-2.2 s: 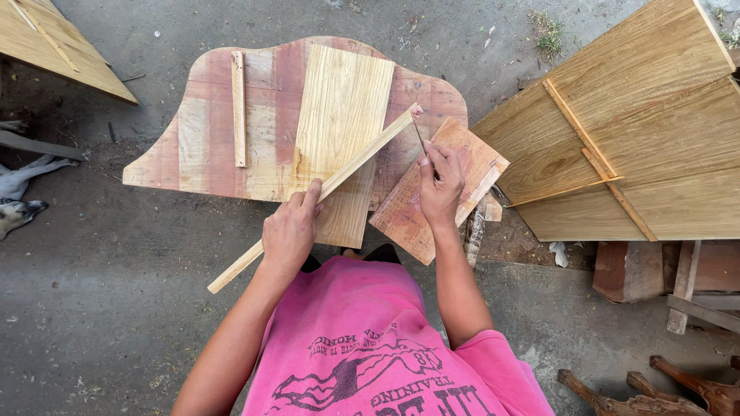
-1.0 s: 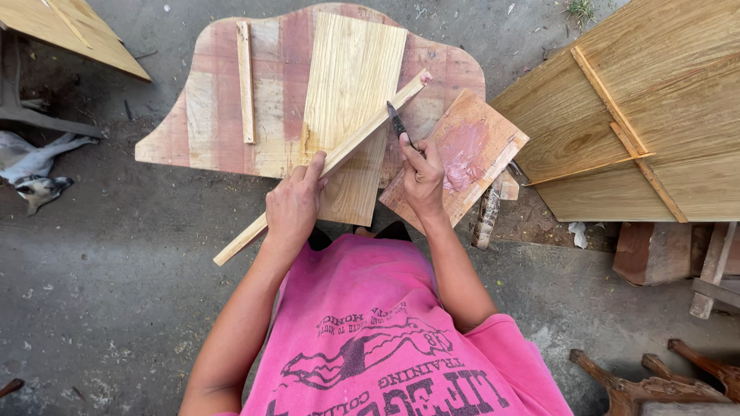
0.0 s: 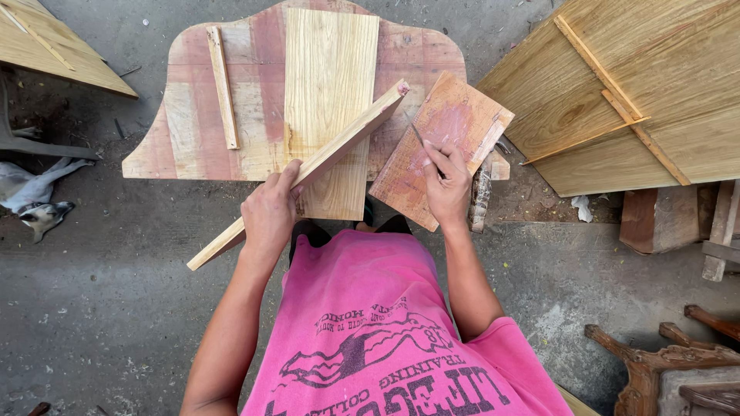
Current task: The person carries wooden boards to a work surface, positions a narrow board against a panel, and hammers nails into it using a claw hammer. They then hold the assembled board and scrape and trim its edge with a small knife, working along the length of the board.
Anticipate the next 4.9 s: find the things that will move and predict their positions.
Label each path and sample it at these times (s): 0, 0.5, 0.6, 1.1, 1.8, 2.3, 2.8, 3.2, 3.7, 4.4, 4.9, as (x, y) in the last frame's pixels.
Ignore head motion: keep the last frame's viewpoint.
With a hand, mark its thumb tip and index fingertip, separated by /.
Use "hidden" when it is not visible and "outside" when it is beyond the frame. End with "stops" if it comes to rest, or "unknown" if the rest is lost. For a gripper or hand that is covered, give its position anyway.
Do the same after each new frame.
small knife: (422, 142) (403, 116) (412, 130) (420, 141) (412, 145) (416, 145) (432, 134) (441, 121) (452, 114) (441, 117) (451, 122)
left hand: (297, 185)/(297, 161) (302, 188)/(301, 162) (303, 190)/(302, 164) (302, 190)/(301, 166) (299, 194)/(299, 166) (302, 192)/(299, 167) (304, 192)/(301, 168) stops
right hand: (427, 160)/(427, 142) (400, 138)/(401, 121) (412, 149)/(411, 132) (423, 155)/(425, 135) (416, 160)/(415, 140) (419, 160)/(418, 140) (438, 155)/(437, 132) (452, 146)/(444, 126) (461, 139)/(450, 117) (453, 141)/(443, 120) (458, 146)/(451, 123)

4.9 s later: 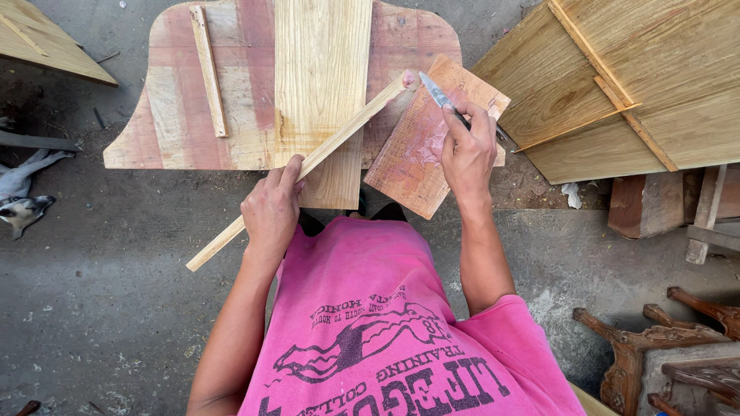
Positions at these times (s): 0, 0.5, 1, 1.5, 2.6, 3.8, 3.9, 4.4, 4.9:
small knife: (446, 105) (433, 107) (432, 106) (444, 104) (428, 111) (423, 122) (424, 108) (382, 139) (380, 159)
right hand: (453, 130)/(446, 107) (443, 134)/(438, 110) (440, 138)/(436, 110) (448, 133)/(444, 107) (441, 142)/(433, 115) (429, 144)/(428, 122) (429, 131)/(429, 110) (397, 165)/(389, 143) (392, 185)/(383, 165)

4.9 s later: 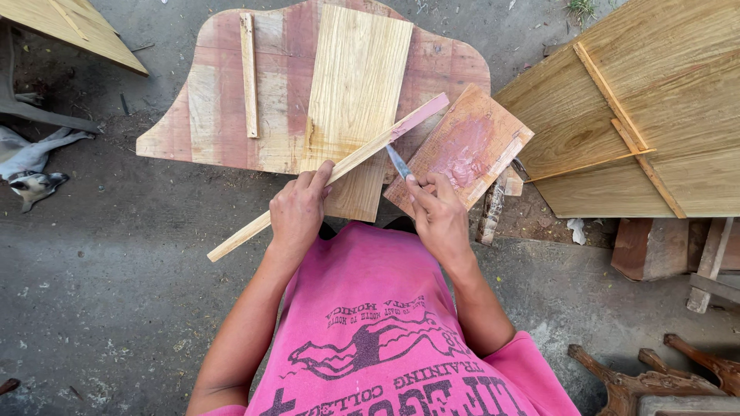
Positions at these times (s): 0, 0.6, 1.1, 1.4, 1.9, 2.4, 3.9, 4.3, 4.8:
small knife: (406, 173) (444, 123) (414, 152) (393, 168) (413, 174) (401, 169) (394, 177) (402, 175) (412, 185)
right hand: (414, 199)/(409, 179) (450, 141)/(442, 126) (427, 181)/(420, 158) (408, 189)/(398, 171) (422, 195)/(418, 175) (405, 194)/(400, 173) (406, 193)/(401, 177) (410, 193)/(409, 178) (421, 208)/(415, 189)

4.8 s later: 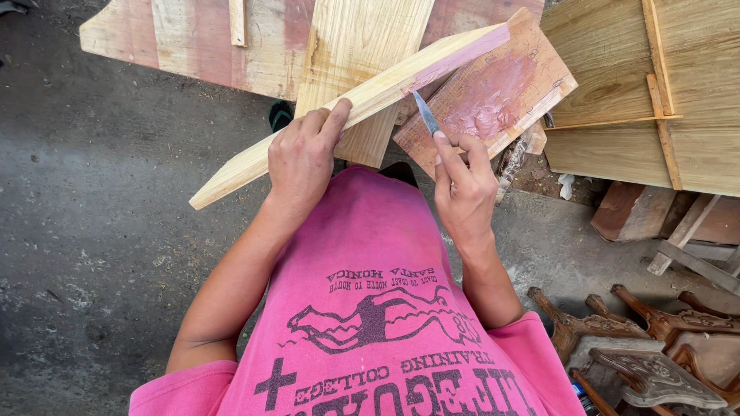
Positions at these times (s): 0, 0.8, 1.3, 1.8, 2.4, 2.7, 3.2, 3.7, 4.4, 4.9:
narrow light wooden board: (354, 107) (358, 108) (356, 109) (356, 110) (357, 109) (356, 108) (355, 108) (342, 116) (338, 119) (335, 118)
small knife: (434, 129) (433, 130) (430, 134) (431, 135) (429, 133) (430, 131) (435, 150) (506, 143) (495, 154) (479, 161)
left hand: (333, 126)/(343, 100) (329, 134)/(346, 104) (332, 133)/(344, 104) (331, 132)/(343, 104) (334, 132)/(344, 104) (331, 132)/(342, 104) (332, 133)/(342, 103) (325, 139)/(331, 109) (319, 139)/(326, 111) (316, 137)/(323, 112)
right hand: (438, 158)/(437, 136) (438, 157)/(435, 134) (438, 163)/(434, 137) (439, 165)/(435, 137) (440, 163)/(435, 139) (442, 162)/(437, 135) (455, 164)/(449, 147) (512, 155)/(514, 141) (493, 170)/(499, 155) (484, 177)/(485, 164)

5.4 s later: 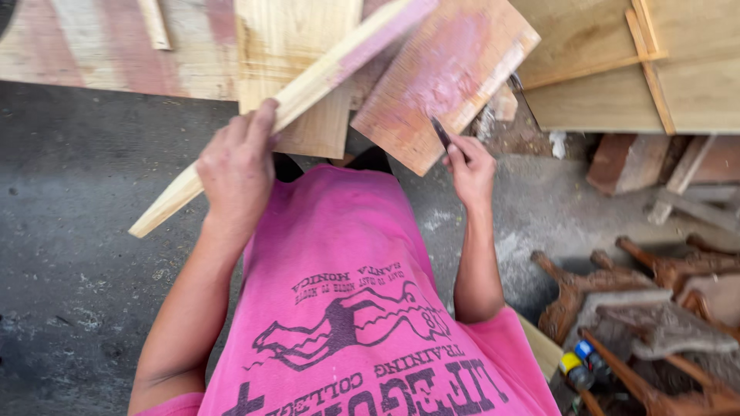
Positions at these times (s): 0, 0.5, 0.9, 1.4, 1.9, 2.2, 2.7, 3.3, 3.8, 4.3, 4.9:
narrow light wooden board: (284, 106) (293, 95) (303, 98) (305, 97) (308, 93) (301, 87) (325, 65) (334, 74) (333, 67) (330, 73) (326, 78)
small knife: (443, 135) (399, 62) (455, 47) (400, 89) (375, 86) (383, 116) (432, 80) (439, 51) (408, 85) (448, 55) (382, 92)
left hand: (273, 129)/(269, 101) (283, 122)/(279, 88) (283, 129)/(291, 96) (291, 133)/(297, 97) (287, 130)/(296, 92) (287, 116)/(287, 80) (269, 133)/(255, 116) (269, 136)/(265, 124) (276, 138)/(265, 119) (274, 136)/(270, 115) (274, 137)/(271, 116)
right hand: (451, 145)/(448, 131) (404, 97)/(400, 71) (462, 78)/(463, 49) (413, 121)/(407, 95) (379, 118)/(377, 97) (396, 145)/(391, 125) (436, 111)/(438, 83) (447, 87)/(442, 57) (410, 104)/(409, 77) (453, 87)/(455, 59) (402, 127)/(392, 104)

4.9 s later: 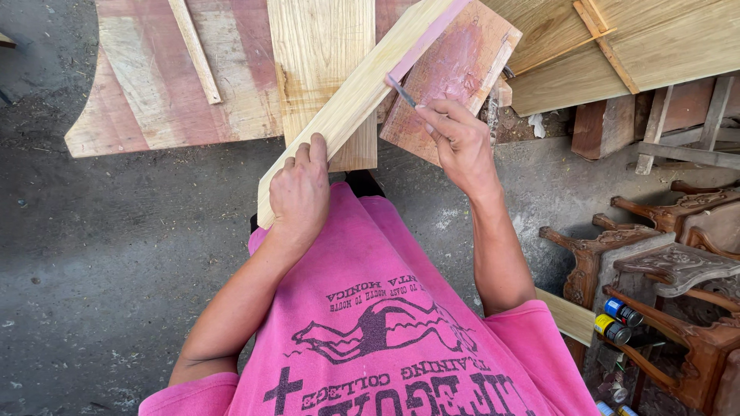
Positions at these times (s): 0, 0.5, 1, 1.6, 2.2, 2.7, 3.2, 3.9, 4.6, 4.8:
small knife: (410, 102) (416, 124) (402, 112) (428, 115) (403, 106) (385, 123) (420, 93) (391, 129) (398, 105) (375, 134)
left hand: (315, 161)/(311, 143) (322, 161)/(313, 142) (318, 160)/(314, 133) (319, 158)/(316, 136) (321, 155)/(316, 131) (323, 156)/(318, 134) (323, 155)/(319, 129) (322, 153)/(318, 136) (320, 151)/(317, 141) (320, 151)/(313, 133)
right hand: (431, 127)/(421, 109) (427, 148)/(423, 129) (420, 140)/(411, 119) (442, 141)/(438, 122) (419, 129)/(410, 111) (394, 151)/(390, 131) (429, 114)/(427, 93) (403, 145)/(395, 128) (412, 128)/(405, 109) (395, 160)/(384, 140)

